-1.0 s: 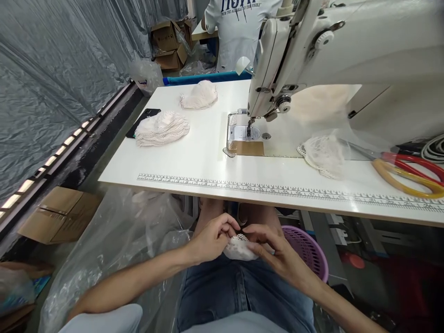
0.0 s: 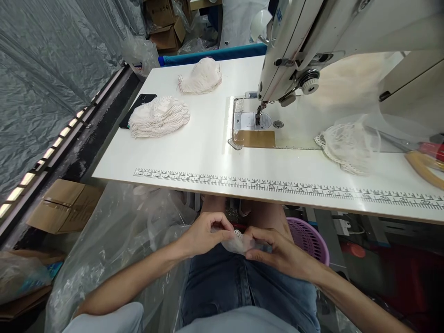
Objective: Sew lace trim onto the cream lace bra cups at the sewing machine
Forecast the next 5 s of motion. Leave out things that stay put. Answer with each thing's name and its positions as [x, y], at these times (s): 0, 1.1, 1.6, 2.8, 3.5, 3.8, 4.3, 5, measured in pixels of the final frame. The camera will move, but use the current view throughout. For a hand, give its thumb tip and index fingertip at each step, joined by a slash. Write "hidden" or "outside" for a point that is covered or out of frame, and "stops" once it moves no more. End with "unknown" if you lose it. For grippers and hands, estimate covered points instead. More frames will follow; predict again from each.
left hand: [235, 234]/[232, 235] [224, 231]/[220, 236] [228, 235]/[228, 227] [233, 253]/[236, 229] [235, 245]/[235, 245] [242, 254]/[238, 247] [242, 247]/[238, 245] [246, 242]/[238, 245]
right hand: [244, 250]/[248, 252] [249, 237]/[255, 242] [252, 251]/[245, 247] [249, 248]/[251, 256] [247, 248]/[249, 255] [244, 248]/[247, 256] [264, 263]/[259, 263] [247, 246]/[250, 253]

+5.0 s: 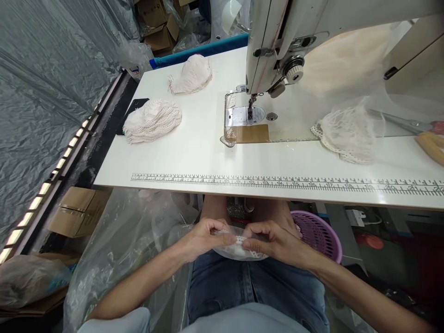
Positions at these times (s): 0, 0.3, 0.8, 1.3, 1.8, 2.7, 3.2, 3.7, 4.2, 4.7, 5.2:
cream lace bra cup with sheer mesh lining: [238, 247] [238, 250] [238, 248] [248, 267] [239, 258] [234, 204] [234, 149] [240, 146] [239, 131] [243, 123] [237, 106]
left hand: [241, 241]/[235, 244] [243, 248]/[238, 246] [242, 247]/[239, 246] [244, 255]/[242, 252] [244, 249]/[243, 245] [233, 186]/[233, 176] [235, 116]/[245, 111] [241, 124]/[246, 130] [240, 112]/[246, 119] [245, 119]/[249, 125] [259, 136]/[251, 134]
right hand: [243, 245]/[248, 251] [241, 247]/[247, 254] [251, 261]/[252, 259] [255, 247]/[245, 241] [255, 245]/[243, 247] [268, 205]/[254, 209] [261, 131]/[254, 142] [266, 125]/[252, 137] [270, 121]/[255, 123] [268, 122]/[255, 123] [272, 122]/[257, 125]

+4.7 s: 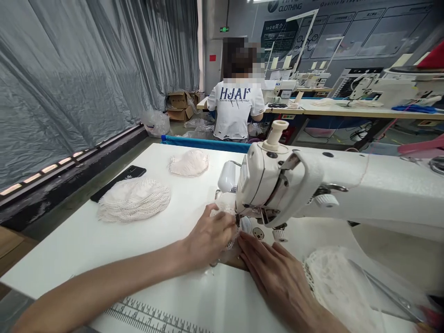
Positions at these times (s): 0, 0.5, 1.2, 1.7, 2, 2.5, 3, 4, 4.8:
cream lace bra cup with sheer mesh lining: [228, 236] [223, 214] [222, 207] outside outside outside outside outside outside
left hand: [229, 232]/[233, 237] [243, 263]/[235, 252] [240, 251]/[238, 232] [230, 316]/[224, 302] outside/[214, 328] unknown
right hand: [252, 250]/[240, 240] [256, 254]/[241, 244] [256, 253]/[242, 244] [232, 284]/[230, 271] [233, 327]/outside unknown

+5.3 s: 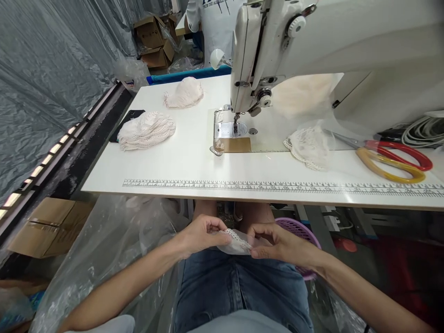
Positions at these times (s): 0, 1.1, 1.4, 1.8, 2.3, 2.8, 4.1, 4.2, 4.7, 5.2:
left hand: [235, 238]/[230, 239] [234, 233]/[224, 232] [234, 230]/[222, 229] [236, 227]/[228, 228] [243, 235]/[236, 233] [237, 243]/[233, 238] stops
right hand: [250, 254]/[255, 251] [253, 250]/[251, 255] [256, 257]/[249, 254] [253, 252]/[256, 256] [238, 241]/[244, 245] [240, 236]/[246, 240] [234, 238]/[231, 234] [235, 237]/[234, 238] [236, 238]/[236, 243] [234, 234]/[236, 233]

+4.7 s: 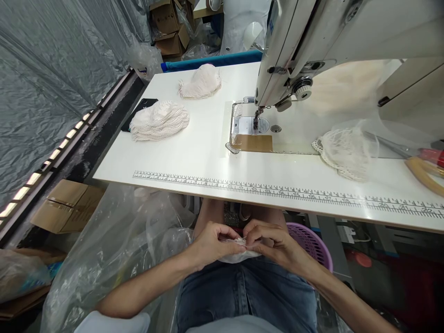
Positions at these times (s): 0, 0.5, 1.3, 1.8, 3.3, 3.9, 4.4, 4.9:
cream lace bra cup with sheer mesh lining: [239, 250] [243, 246] [239, 245] [244, 249] [225, 166] [242, 151] [241, 141] [246, 134]
left hand: [249, 249]/[245, 245] [247, 247]/[246, 245] [242, 236]/[236, 235] [242, 238]/[235, 236] [244, 141]/[237, 144] [256, 132]/[252, 134] [247, 122]/[244, 122] unknown
right hand: [249, 245]/[248, 250] [247, 240]/[248, 239] [256, 251]/[257, 251] [262, 259]/[259, 262] [267, 164]/[267, 176] [277, 136]/[259, 139] [276, 135]/[257, 139] [270, 141]/[255, 141]

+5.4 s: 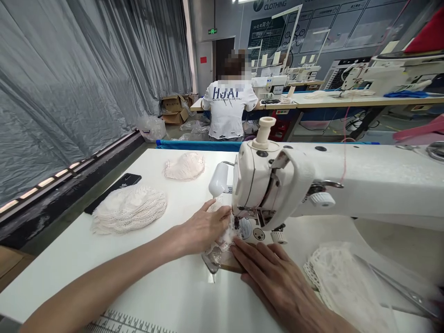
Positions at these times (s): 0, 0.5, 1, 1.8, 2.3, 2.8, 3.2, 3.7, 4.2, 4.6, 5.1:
cream lace bra cup with sheer mesh lining: [222, 239] [224, 220] [222, 221] [210, 214] [167, 284] outside hidden outside [175, 307] [194, 270] [206, 252]
left hand: [217, 233]/[231, 230] [223, 250]/[227, 259] [222, 259]/[227, 258] [223, 238]/[222, 241] [172, 290]/[164, 284] outside outside outside [209, 272]/[203, 269] [219, 238]/[219, 236] [224, 227]/[225, 234]
right hand: [248, 266]/[232, 251] [252, 268]/[238, 261] [250, 267]/[237, 259] [246, 266]/[234, 247] outside/[173, 290] outside outside outside [234, 302]/[240, 314] [250, 266]/[226, 259] [248, 261]/[226, 256]

